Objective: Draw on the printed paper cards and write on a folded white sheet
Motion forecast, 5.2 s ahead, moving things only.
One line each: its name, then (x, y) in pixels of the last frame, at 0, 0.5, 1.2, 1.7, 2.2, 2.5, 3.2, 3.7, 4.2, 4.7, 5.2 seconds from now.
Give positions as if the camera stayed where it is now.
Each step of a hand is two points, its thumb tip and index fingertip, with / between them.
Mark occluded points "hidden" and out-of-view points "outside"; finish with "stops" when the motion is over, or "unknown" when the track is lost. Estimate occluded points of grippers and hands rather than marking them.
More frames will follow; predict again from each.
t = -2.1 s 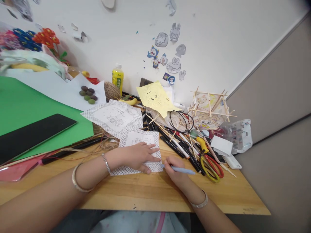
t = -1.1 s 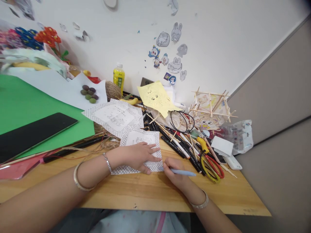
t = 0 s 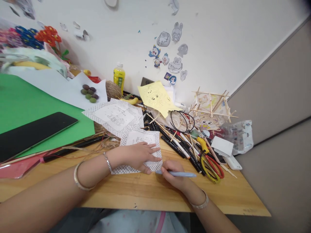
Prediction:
light blue pen: (179, 174) (182, 168) (181, 172) (181, 173) (180, 173) (180, 173) (183, 169) stops
right hand: (161, 167)/(167, 176) (166, 161)/(171, 170) (164, 162)/(171, 171) (164, 163)/(171, 172) (164, 164)/(170, 174) (163, 165)/(169, 174) (166, 163)/(172, 172) (166, 162)/(173, 171) (164, 164)/(168, 174) (163, 164)/(168, 174) (164, 162)/(171, 172)

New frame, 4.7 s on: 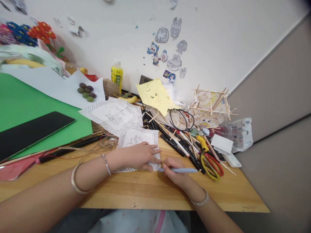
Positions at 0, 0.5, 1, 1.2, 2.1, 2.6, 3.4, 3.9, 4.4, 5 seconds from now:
light blue pen: (181, 170) (182, 169) (181, 168) (181, 169) (181, 169) (181, 168) (178, 159) (179, 133) (185, 141) (184, 138)
printed paper card with patterned border: (138, 149) (139, 149) (139, 148) (139, 148) (139, 148) (139, 148) (138, 150) (157, 126) (161, 159) (156, 134)
left hand: (152, 171)/(163, 164) (151, 171)/(163, 164) (152, 171)/(163, 164) (151, 172)/(163, 164) (151, 171)/(164, 164) (151, 171)/(163, 164) (141, 130)/(138, 127) (148, 119)/(144, 116) (161, 139)/(161, 142) (149, 122)/(150, 125)
right hand: (163, 163)/(168, 173) (164, 161)/(171, 171) (165, 160)/(172, 169) (164, 160)/(172, 169) (165, 163)/(171, 171) (165, 161)/(172, 170) (172, 145)/(169, 147) (172, 126)/(168, 124) (173, 139)/(172, 133) (172, 132)/(168, 128)

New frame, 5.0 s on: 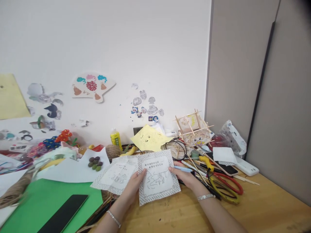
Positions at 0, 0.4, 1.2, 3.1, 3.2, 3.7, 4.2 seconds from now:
light blue pen: (182, 169) (185, 168) (185, 168) (192, 168) (195, 167) (184, 165) (168, 183)
printed paper card with patterned border: (158, 177) (159, 175) (159, 173) (174, 171) (174, 171) (165, 170) (155, 182)
printed paper card with patterned border: (118, 175) (118, 175) (118, 175) (132, 158) (133, 153) (144, 180) (138, 185)
printed paper card with patterned border: hidden hidden hidden hidden hidden (129, 188) (129, 199)
left hand: (148, 169)/(151, 170) (148, 169)/(150, 175) (146, 170)/(146, 169) (128, 144)/(127, 143) (128, 143)/(127, 142) (134, 166)/(132, 165) (138, 171)/(136, 169)
right hand: (170, 169)/(167, 166) (170, 165)/(168, 164) (172, 163)/(172, 166) (178, 162)/(177, 162) (179, 161)/(178, 162) (171, 162)/(170, 165) (166, 178)/(164, 175)

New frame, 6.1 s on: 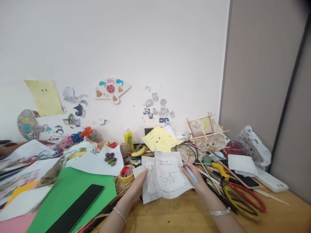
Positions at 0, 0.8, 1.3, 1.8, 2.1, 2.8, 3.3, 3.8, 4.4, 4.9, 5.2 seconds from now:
printed paper card with patterned border: (171, 175) (165, 194) (167, 192) (174, 203) (176, 201) (177, 195) (175, 196) (170, 194) (171, 199) (165, 198) (164, 199)
printed paper card with patterned border: (152, 180) (157, 168) (163, 163) (161, 165) (161, 165) (165, 161) (166, 161) (169, 161) (167, 161) (166, 161) (164, 161)
printed paper card with patterned border: (139, 172) (147, 191) stops
left hand: (149, 167)/(154, 170) (157, 183)/(156, 175) (154, 171)/(153, 173) (149, 167)/(151, 169) (155, 174)/(152, 169) (153, 178)/(153, 171) (154, 174)/(150, 177) (152, 173)/(148, 178) (154, 173)/(149, 176) (153, 169)/(147, 172) (153, 169)/(146, 174)
right hand: (181, 168)/(181, 168) (181, 168)/(175, 167) (178, 173)/(177, 169) (180, 175)/(177, 169) (180, 173)/(178, 168) (182, 170)/(181, 165) (181, 171)/(181, 165) (181, 168)/(177, 164) (182, 172)/(179, 160) (179, 173)/(178, 164) (179, 176)/(177, 163)

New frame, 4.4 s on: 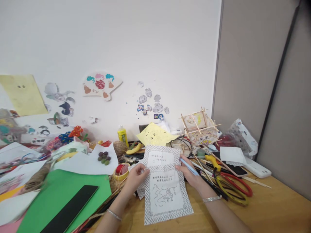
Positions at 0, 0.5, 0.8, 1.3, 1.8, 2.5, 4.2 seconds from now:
printed paper card with patterned border: (167, 193) (160, 192) (159, 194) (155, 192) (158, 193) (162, 192) (167, 189)
left hand: (149, 170)/(144, 173) (148, 165)/(142, 169) (148, 165)/(141, 171) (145, 163)/(140, 168) (147, 165)/(140, 169) (148, 166)/(147, 160) unknown
right hand: (176, 167)/(174, 155) (174, 167)/(172, 159) (174, 171)/(172, 158) (173, 170)/(169, 161) (175, 169)/(172, 156) (174, 165)/(174, 159) (175, 162)/(174, 163)

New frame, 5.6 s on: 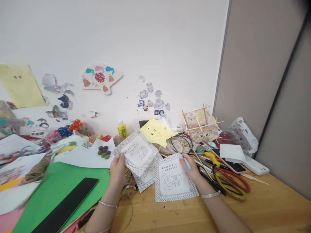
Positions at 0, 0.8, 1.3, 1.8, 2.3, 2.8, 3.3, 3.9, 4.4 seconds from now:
light blue pen: (188, 164) (189, 163) (188, 163) (189, 163) (188, 162) (190, 162) (189, 161) (191, 160) (201, 156)
printed paper card with patterned border: (174, 179) (174, 179) (176, 176) (176, 176) (177, 175) (177, 176) (183, 175) (184, 171) (187, 162)
printed paper card with patterned border: (136, 153) (145, 162) (143, 168) (138, 157) (135, 157) (140, 158) (159, 182) (165, 189) (168, 193)
left hand: (123, 153)/(125, 151) (131, 153)/(133, 153) (134, 155)/(133, 154) (126, 155)/(124, 152) (119, 151)/(120, 152) (126, 152)/(128, 152) (148, 174)/(150, 166) (154, 183)/(156, 179) (155, 187)/(155, 184)
right hand: (180, 159)/(179, 159) (181, 158)/(179, 157) (182, 158)/(180, 155) (182, 157)/(181, 154) (182, 156)/(182, 154) (180, 155)/(182, 157) (182, 155)/(182, 156) (188, 154)/(186, 153) (196, 147)/(195, 146)

